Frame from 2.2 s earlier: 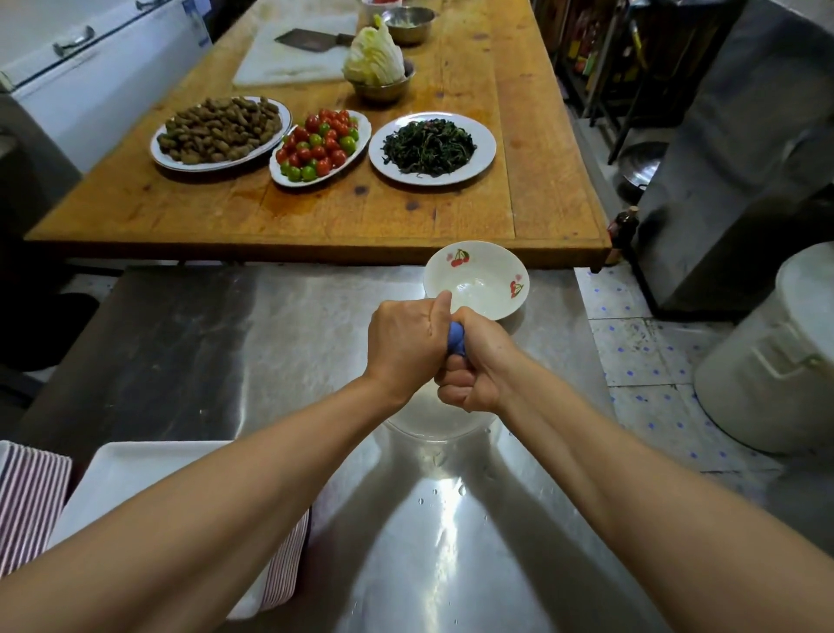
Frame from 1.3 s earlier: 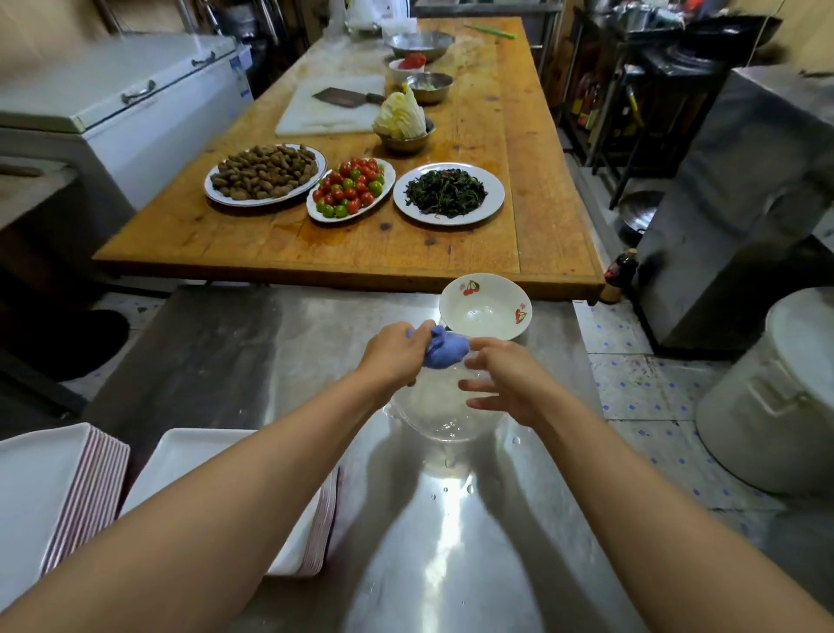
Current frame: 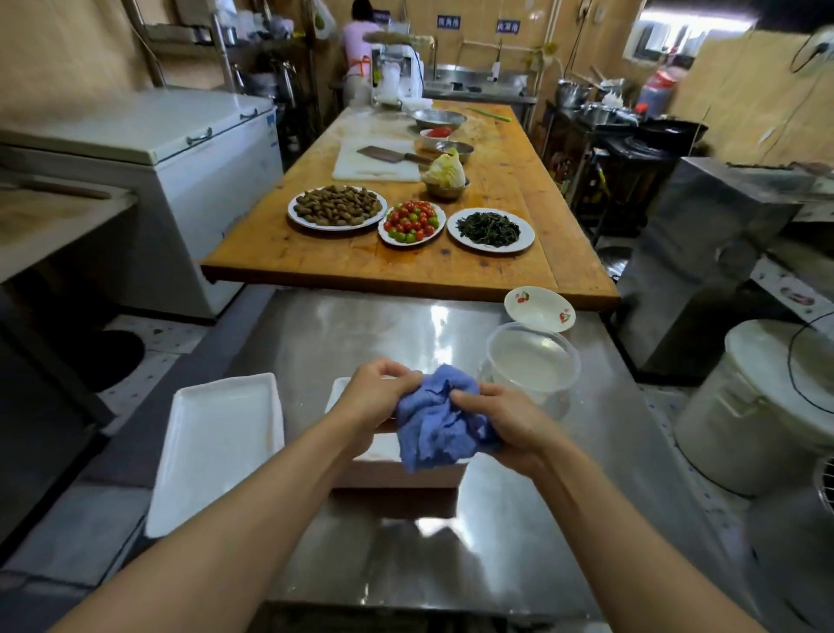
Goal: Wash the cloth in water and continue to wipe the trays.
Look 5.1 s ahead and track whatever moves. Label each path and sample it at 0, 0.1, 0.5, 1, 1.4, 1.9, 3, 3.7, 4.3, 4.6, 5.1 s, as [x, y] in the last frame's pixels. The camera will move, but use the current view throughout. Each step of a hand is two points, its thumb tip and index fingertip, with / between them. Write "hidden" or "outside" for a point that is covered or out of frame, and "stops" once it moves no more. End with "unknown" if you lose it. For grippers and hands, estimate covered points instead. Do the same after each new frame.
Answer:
blue cloth: [440, 418] [423, 431] [460, 395] [428, 422] [350, 428] [348, 388] [372, 435] [438, 410] [488, 435] [494, 442] [493, 403]
red and white rectangular tray: [384, 431] [384, 431] [384, 431] [390, 420] [399, 422] [401, 421] [397, 420] [395, 420] [394, 418] [396, 423] [416, 371]
left hand: [418, 374]/[415, 377] [386, 387]/[379, 389] [327, 414]/[325, 409] [319, 440]/[326, 411] [321, 444]/[327, 418] [319, 445]/[323, 415] [313, 443]/[322, 419] [321, 443]/[320, 417] [411, 462]/[407, 410] [390, 454]/[413, 432] [392, 379]/[392, 375]
right hand: [450, 395]/[439, 398] [430, 407]/[418, 404] [465, 397]/[462, 383] [437, 451]/[427, 425] [337, 458]/[338, 447] [353, 408]/[358, 390] [378, 458]/[375, 446] [445, 418]/[437, 409] [503, 435]/[496, 431] [508, 442]/[501, 435] [505, 399]/[503, 368]

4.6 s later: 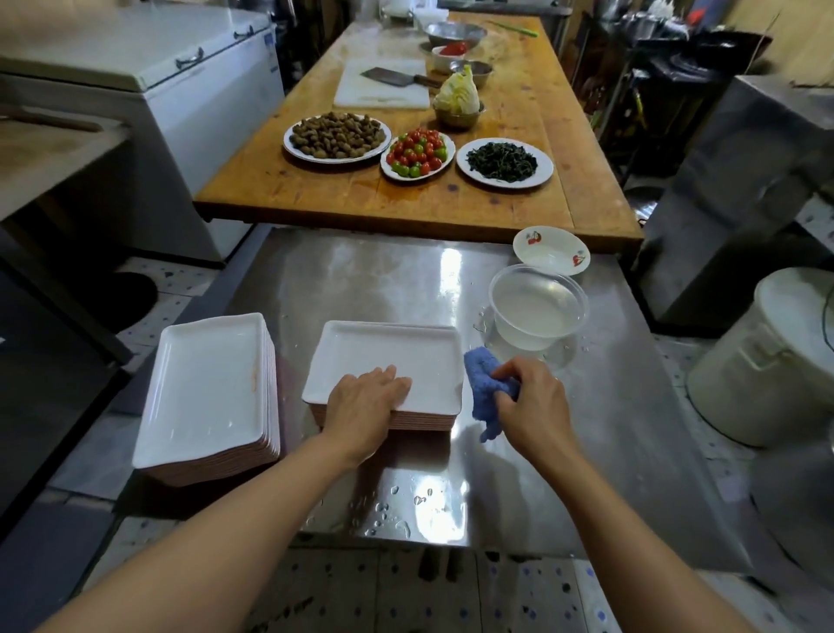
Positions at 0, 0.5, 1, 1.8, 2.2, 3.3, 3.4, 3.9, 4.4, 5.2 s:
blue cloth: [486, 388] [483, 346] [327, 243] [425, 324] [473, 326] [455, 284] [456, 297] [319, 314] [345, 312] [326, 336]
red and white rectangular tray: [387, 365] [402, 311] [331, 344] [371, 296] [385, 310] [365, 279] [365, 276] [375, 291] [260, 326] [167, 372]
left hand: [380, 396]/[405, 375] [375, 318]/[377, 315] [294, 292]/[297, 282] [316, 267]/[314, 260] [334, 225]/[312, 165] [303, 253]/[304, 244] [305, 250]/[306, 251] [298, 278]/[313, 274] [168, 315]/[169, 299] [156, 415]/[184, 389]
right hand: [501, 387]/[494, 380] [497, 342]/[495, 309] [327, 248]/[306, 188] [422, 321]/[427, 258] [465, 327]/[456, 262] [450, 295]/[450, 218] [448, 319]/[448, 244] [286, 342]/[295, 270] [349, 296]/[348, 258] [334, 319]/[316, 296]

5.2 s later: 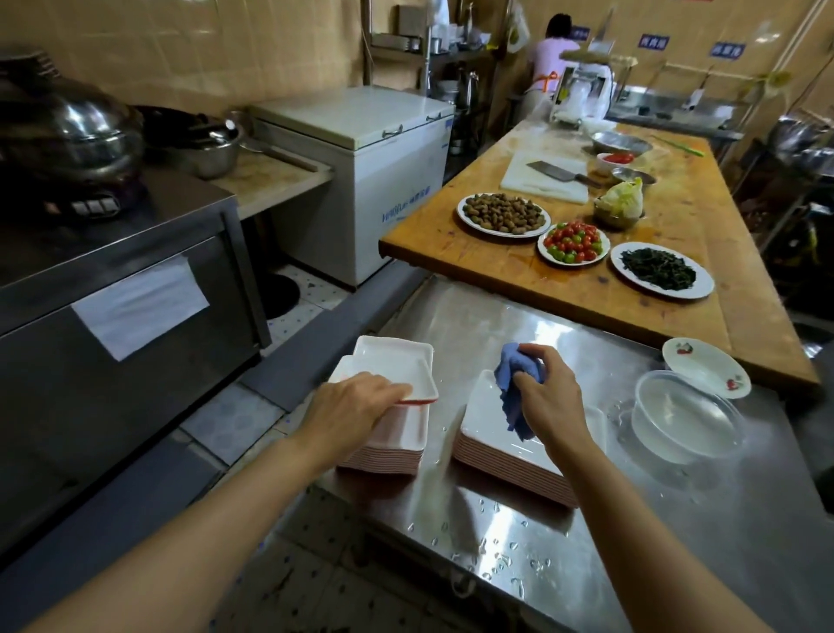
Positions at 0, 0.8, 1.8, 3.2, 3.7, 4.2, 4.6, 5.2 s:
blue cloth: [516, 384] [540, 407] [568, 448] [544, 441] [531, 443] [601, 463] [637, 471] [665, 477]
red and white rectangular tray: [521, 428] [521, 428] [541, 400] [546, 398] [552, 408] [574, 417] [580, 422] [623, 420]
left hand: [381, 402]/[403, 389] [398, 452]/[399, 416] [459, 411]/[466, 394] [453, 415]/[463, 401] [460, 416]/[463, 400] [464, 422]/[464, 393] [530, 468]/[545, 428] [553, 427]/[563, 423]
right hand: [527, 371]/[517, 349] [546, 397]/[543, 374] [570, 480]/[555, 461] [541, 457]/[540, 450] [540, 472]/[523, 444] [623, 484]/[609, 472] [653, 485]/[645, 499] [672, 484]/[656, 473]

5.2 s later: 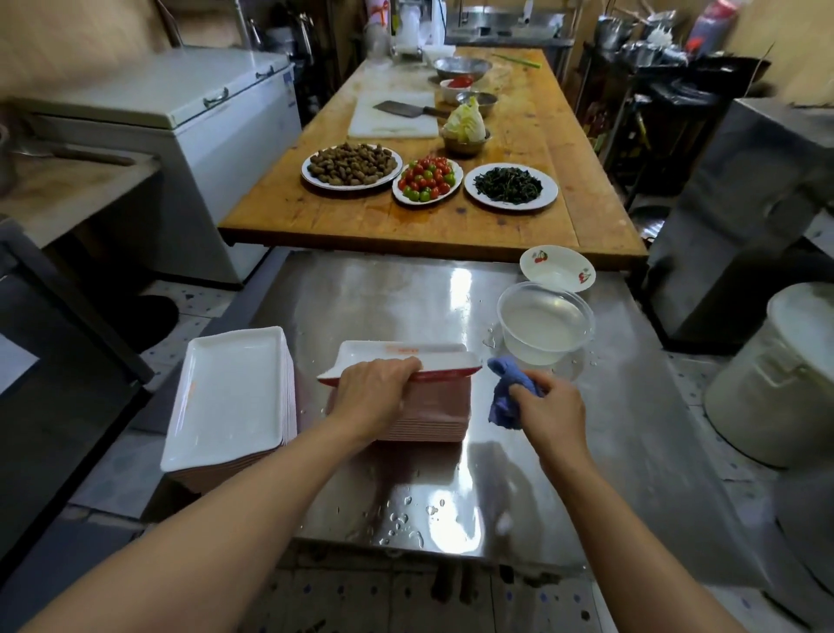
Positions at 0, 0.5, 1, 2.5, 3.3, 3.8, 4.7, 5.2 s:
blue cloth: [508, 390] [389, 260] [354, 265] [456, 289] [474, 285] [393, 313] [370, 311] [325, 316]
red and white rectangular tray: [401, 362] [361, 354] [358, 380] [405, 328] [403, 309] [420, 299] [281, 320] [201, 347]
left hand: [405, 377]/[416, 368] [334, 329]/[352, 318] [316, 330]/[330, 316] [366, 316]/[369, 262] [334, 287]/[337, 275] [340, 282]/[349, 281] [167, 319]/[186, 305] [172, 365]/[171, 365]
right hand: [516, 394]/[499, 389] [404, 268]/[396, 236] [356, 287]/[359, 236] [446, 309]/[438, 256] [472, 318]/[470, 258] [382, 363]/[389, 306] [374, 319]/[362, 313] [327, 315]/[316, 302]

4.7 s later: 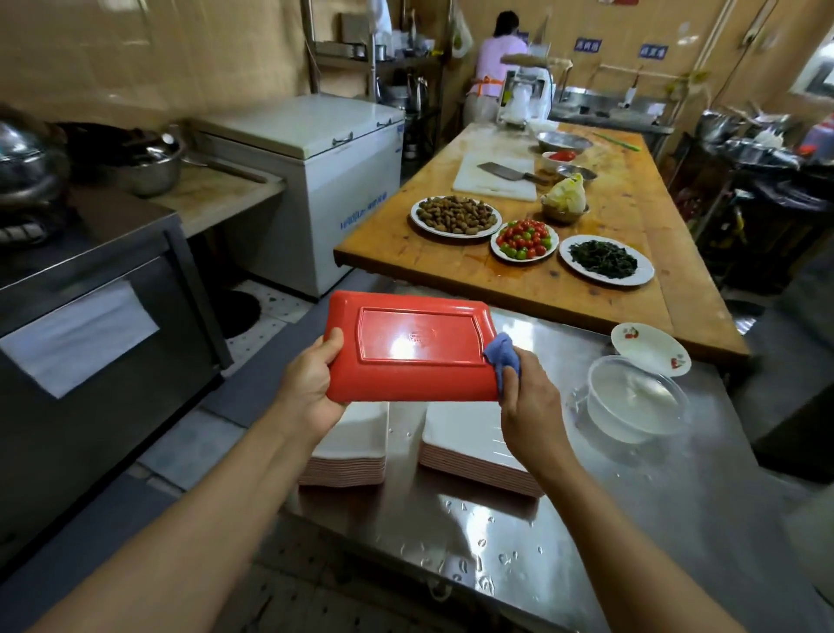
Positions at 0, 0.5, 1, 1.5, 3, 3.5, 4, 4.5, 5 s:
blue cloth: [502, 356] [462, 352] [460, 382] [471, 397] [490, 385] [445, 413] [468, 434] [531, 411] [537, 449]
red and white rectangular tray: [413, 346] [349, 355] [346, 398] stops
red and white rectangular tray: [469, 432] [469, 432] [469, 432] [469, 432] [493, 424] stops
left hand: [343, 328]/[358, 320] [343, 367]/[338, 366] [319, 468]/[328, 457] [336, 460]/[331, 442] [421, 429]/[428, 397] [427, 426]/[432, 398] [427, 425]/[430, 400] [422, 424]/[435, 396] [425, 427]/[429, 405]
right hand: [506, 365]/[493, 357] [465, 352]/[457, 338] [461, 380]/[453, 366] [471, 394]/[467, 377] [483, 404]/[476, 391] [449, 421]/[435, 409] [472, 460]/[454, 436] [527, 427]/[519, 410] [540, 477]/[526, 454]

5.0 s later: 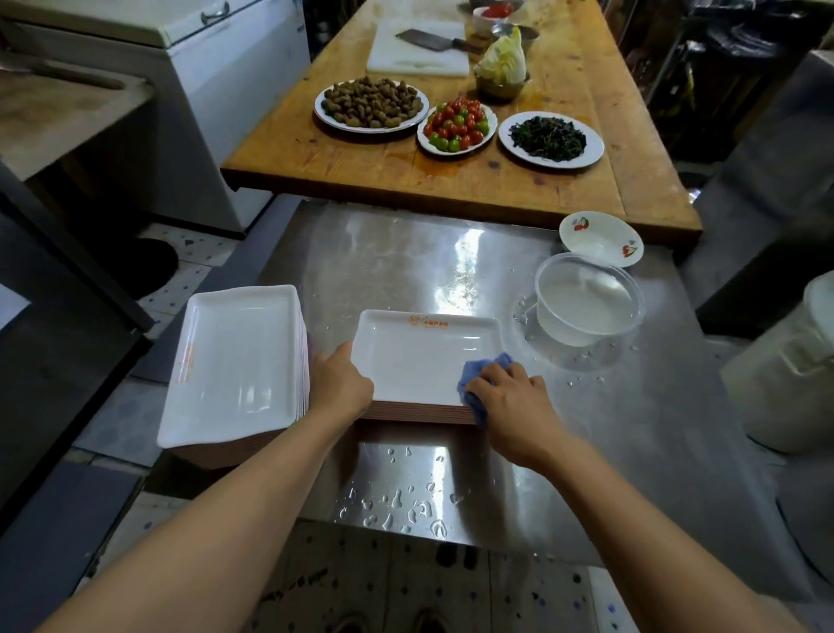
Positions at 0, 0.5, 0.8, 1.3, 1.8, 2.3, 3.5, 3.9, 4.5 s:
blue cloth: [481, 380] [541, 394] [552, 404] [558, 347] [410, 249] [482, 247] [526, 329] [545, 290] [477, 324]
red and white rectangular tray: [425, 359] [428, 358] [427, 364] [461, 319] [387, 359] [417, 338] [435, 350] [433, 330] [438, 300]
left hand: [351, 376]/[356, 349] [442, 397]/[437, 349] [420, 391]/[443, 369] [432, 324]/[428, 320] [360, 314]/[377, 299] [366, 290]/[378, 283] [407, 311]/[392, 264] [367, 288]/[348, 268] [374, 270]/[381, 275]
right hand: [486, 410]/[470, 387] [544, 408]/[535, 405] [550, 403]/[544, 402] [549, 338]/[553, 331] [418, 268]/[412, 227] [480, 264]/[485, 232] [512, 351]/[518, 296] [540, 322]/[539, 254] [459, 385]/[458, 315]

